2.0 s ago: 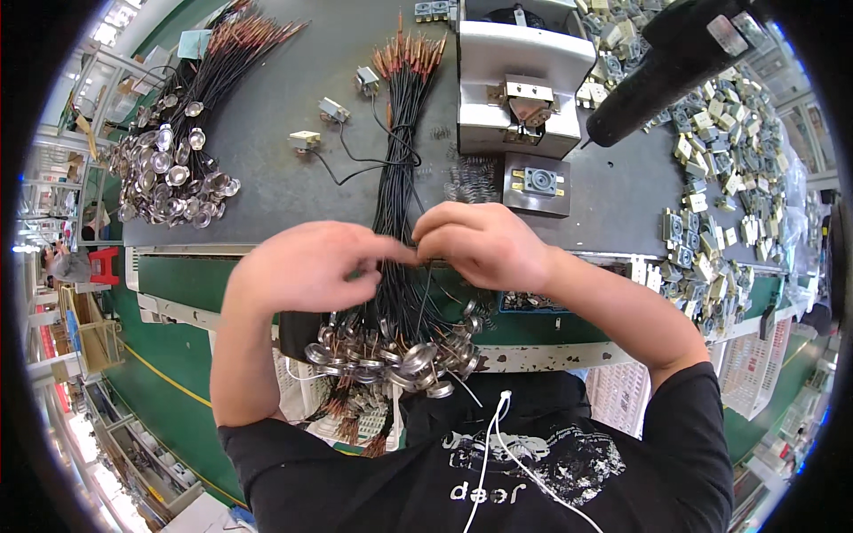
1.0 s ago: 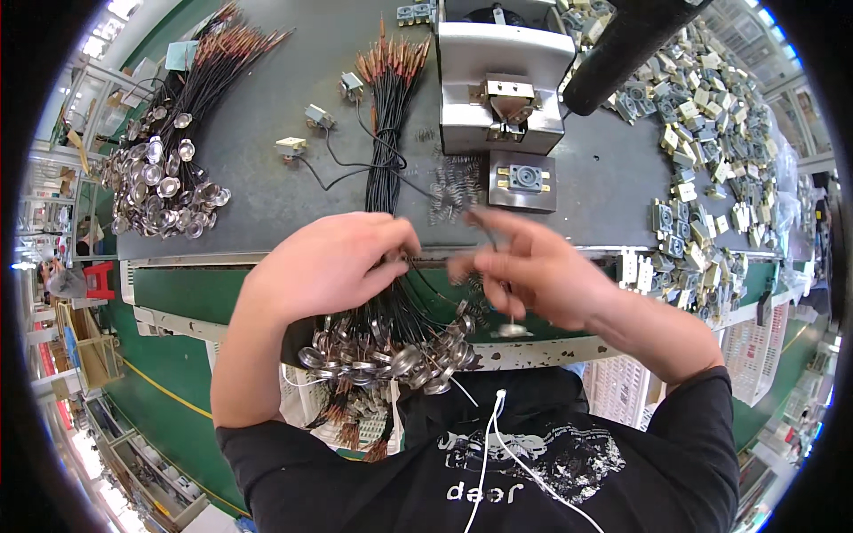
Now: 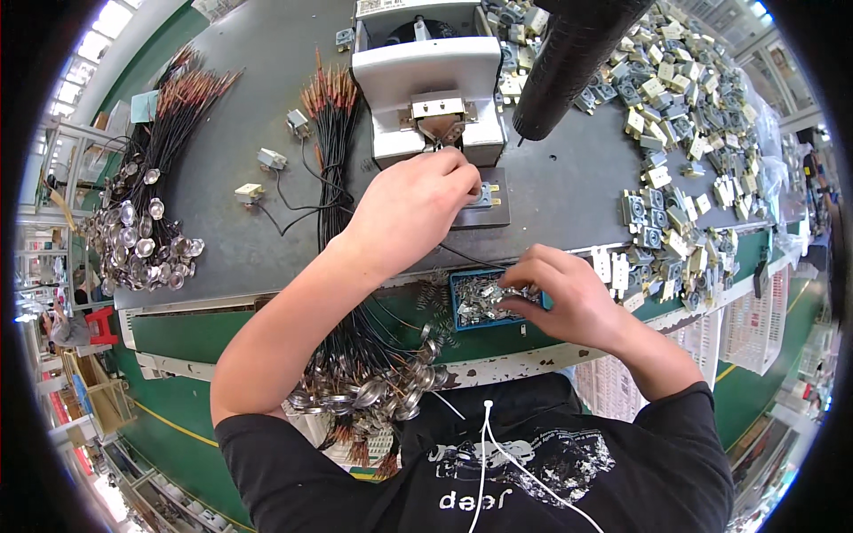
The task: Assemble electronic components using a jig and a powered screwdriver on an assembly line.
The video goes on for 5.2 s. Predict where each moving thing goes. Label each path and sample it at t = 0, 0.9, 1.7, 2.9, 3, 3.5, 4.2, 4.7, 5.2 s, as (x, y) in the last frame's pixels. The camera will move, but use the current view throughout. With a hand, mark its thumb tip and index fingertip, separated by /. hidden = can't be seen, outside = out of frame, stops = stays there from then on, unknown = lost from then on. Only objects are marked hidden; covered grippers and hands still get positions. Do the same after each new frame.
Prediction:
black powered screwdriver: (570, 56) (570, 56) (570, 56) (591, 12) (572, 5) outside outside (608, 65) (586, 75)
black wire with metal disc: (467, 257) (465, 236) (474, 251) (472, 196) stops
left hand: (470, 202)/(464, 189) (433, 247)/(447, 235) (465, 268)/(452, 249) (474, 214)/(468, 190) (475, 214)/(469, 190) (474, 212)/(469, 187) (476, 213)/(473, 182) (473, 209)/(467, 183) (473, 209)/(461, 187)
right hand: (505, 308)/(503, 282) (499, 213)/(483, 205) (515, 239)/(495, 208) outside outside outside outside (536, 30)/(534, 14) (495, 68)/(508, 60)

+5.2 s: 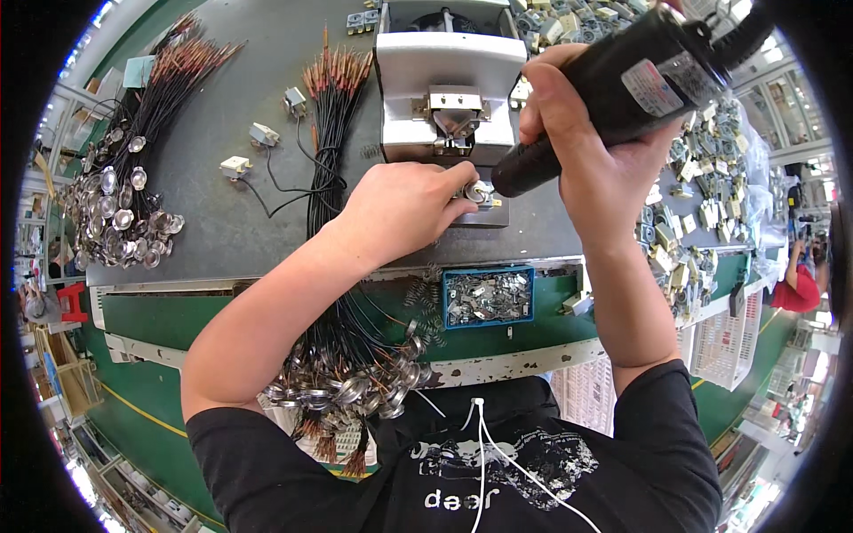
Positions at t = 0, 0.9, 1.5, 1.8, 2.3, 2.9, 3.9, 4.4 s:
black powered screwdriver: (620, 91) (634, 153) (630, 77) (628, 44) (534, 16) (663, 83) (539, 61) (527, 63)
grey and cream thermostat housing: (482, 196) (482, 196) (482, 196) (482, 196) (482, 196) (482, 196) (482, 196) (389, 145)
black wire with metal disc: (473, 193) (430, 196) (403, 199) (403, 199) (403, 199) hidden hidden hidden
left hand: (470, 207)/(459, 184) (470, 223)/(472, 203) (481, 301)/(487, 291) (475, 294)/(491, 285) (475, 270)/(486, 263) (455, 209)/(454, 201) (456, 209)/(443, 188) (461, 206)/(451, 178)
right hand: (532, 68)/(544, 63) (564, 63)/(572, 51) (608, 6)/outside (554, 4)/outside outside (597, 33)/(566, 18) (406, 70)/outside (427, 96)/(455, 58)

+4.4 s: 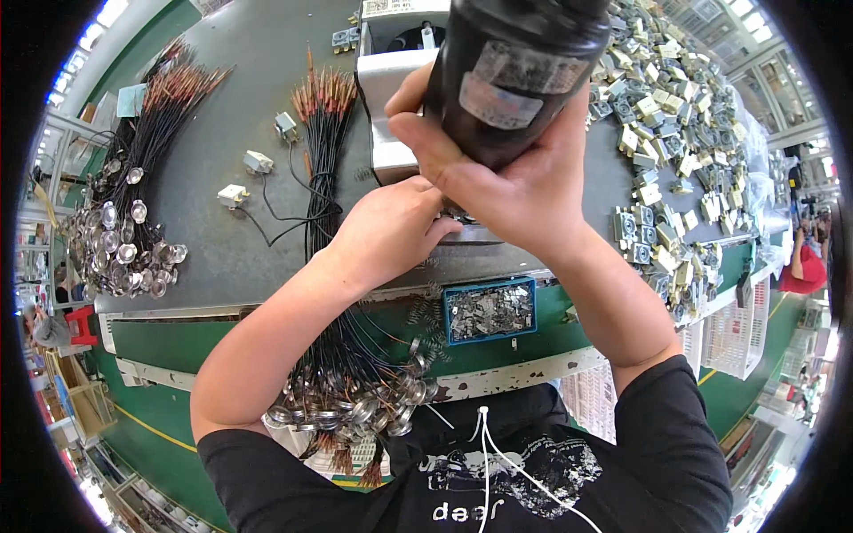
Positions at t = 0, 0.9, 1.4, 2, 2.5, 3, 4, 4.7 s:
black powered screwdriver: (507, 80) (583, 73) stops
grey and cream thermostat housing: (390, 174) (203, 116) (211, 128) (234, 164) stops
grey and cream thermostat housing: hidden hidden hidden (519, 218) (472, 214) (468, 211) stops
left hand: (457, 222)/(445, 195) (227, 145)/(199, 113) (203, 142)/(184, 116) (352, 215)/(347, 197) (338, 217)/(344, 192) (303, 234)/(308, 214) (313, 345)/(343, 325) (337, 338)/(343, 332)
right hand: (407, 125)/(431, 84) (641, 80)/(658, 58) (586, 142)/(589, 120) (528, 239)/(527, 188) (493, 241)/(476, 216) (480, 220)/(465, 202) (416, 328)/(381, 329) (410, 344)/(381, 337)

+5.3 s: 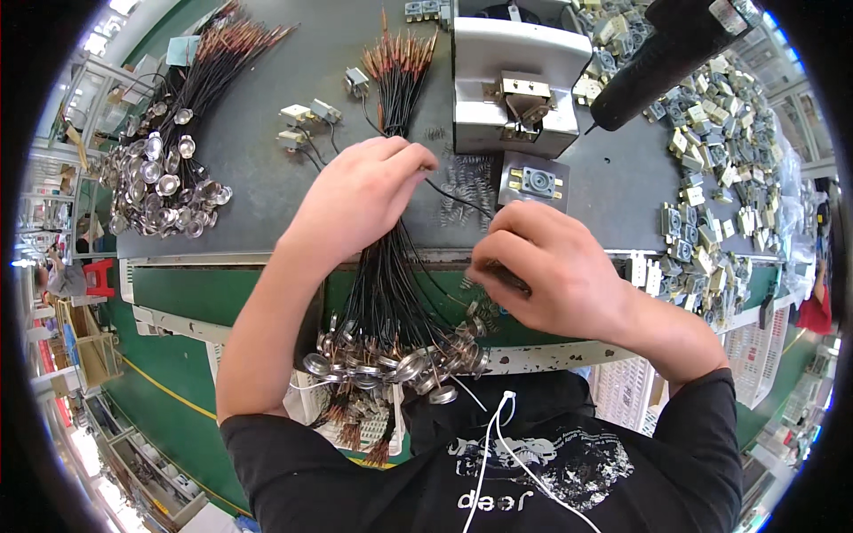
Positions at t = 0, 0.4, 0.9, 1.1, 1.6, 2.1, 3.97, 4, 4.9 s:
black wire with metal disc: (464, 203) (480, 217) (533, 208) (530, 204) (525, 233) (560, 226) (545, 165) (546, 161) (531, 175)
left hand: (417, 178)/(419, 165) (421, 164)/(426, 151) (499, 178)/(505, 162) (501, 181)/(505, 165) (526, 182)/(524, 172) (518, 233)/(531, 214) (524, 193)/(542, 158) (524, 186)/(539, 154) (518, 193)/(522, 167)
right hand: (483, 282)/(476, 250) (539, 273)/(500, 252) (565, 231)/(566, 215) (564, 219)/(564, 204) (567, 293)/(544, 276) (572, 252)/(562, 211) (731, 135)/(728, 79) (744, 137)/(735, 81) outside

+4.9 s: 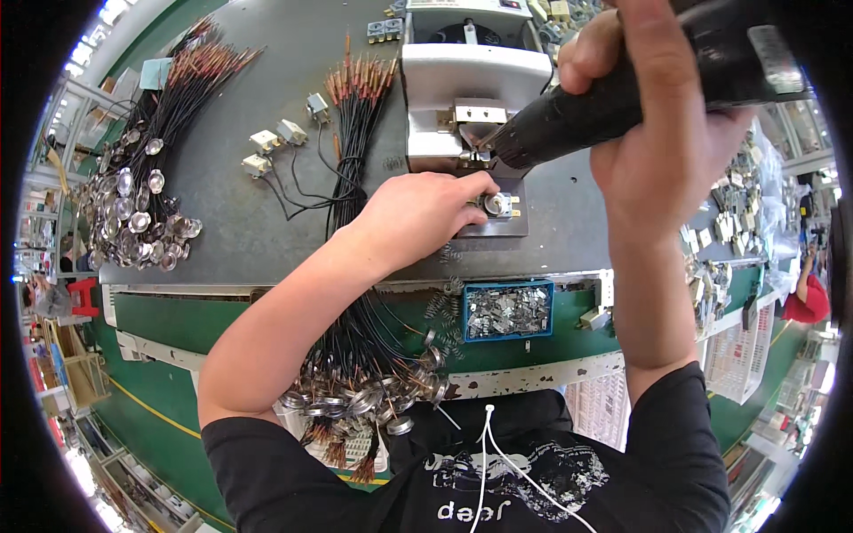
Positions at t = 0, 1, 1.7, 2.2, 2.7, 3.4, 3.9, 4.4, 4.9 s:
black powered screwdriver: (626, 91) (525, 58) (652, 103) (649, 112) (629, 98) (679, 136) (663, 77) (601, 39) (680, 106)
black wire with metal disc: (489, 204) (493, 205) (487, 203) (488, 205) (490, 202) (420, 216) (420, 216) (420, 216) hidden
left hand: (478, 221)/(482, 192) (480, 218)/(487, 190) (480, 217)/(486, 190) (482, 220)/(486, 191) (480, 218)/(482, 191) (487, 283)/(498, 270) (499, 317)/(505, 307) (479, 287)/(488, 276) (476, 225)/(470, 214)
right hand: outside (451, 19)/outside (596, 65)/(587, 48) (585, 85)/(586, 68) (535, 96)/(555, 76) (647, 84)/(648, 66) (595, 22)/(614, 10) (583, 69)/(716, 39) (600, 59)/(585, 37)

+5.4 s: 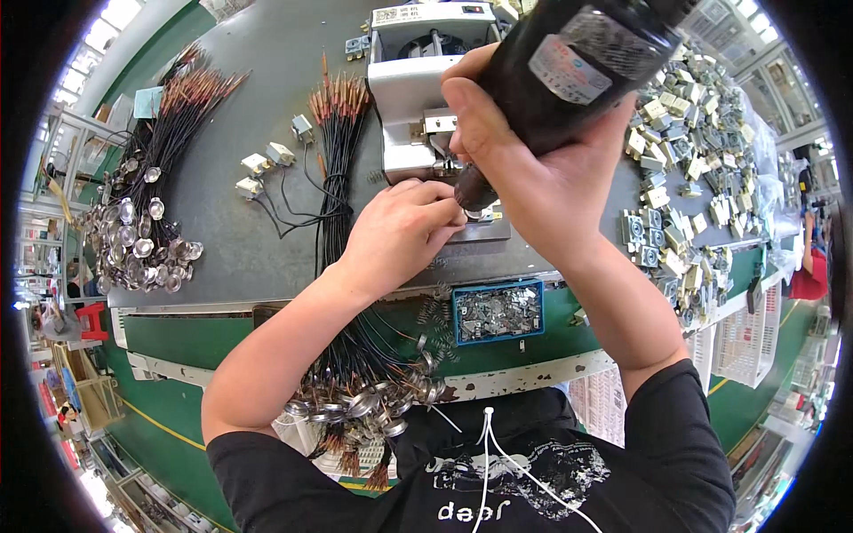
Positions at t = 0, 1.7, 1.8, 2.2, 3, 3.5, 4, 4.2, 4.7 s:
grey and cream thermostat housing: (482, 213) (476, 246) (477, 244) (257, 152) (264, 142) stops
grey and cream thermostat housing: hidden hidden hidden (657, 157) (494, 221) (477, 208) stops
black wire with metal disc: hidden hidden hidden hidden hidden hidden (379, 311) (377, 308) (414, 262)
left hand: (451, 229)/(451, 221) (444, 258)/(470, 239) (436, 255)/(462, 239) (269, 163)/(261, 137) (370, 229)/(368, 208) (352, 220)/(352, 200) (331, 276)/(341, 259) (330, 312)/(346, 299) (351, 267)/(359, 252)
right hand: (450, 101)/(477, 62) (649, 99)/(717, 62) (668, 110)/(707, 78) (655, 159)/(661, 147) (496, 237)/(486, 204) (492, 223)/(482, 190) (411, 339)/(418, 325) (393, 345)/(406, 329) (479, 288)/(461, 273)

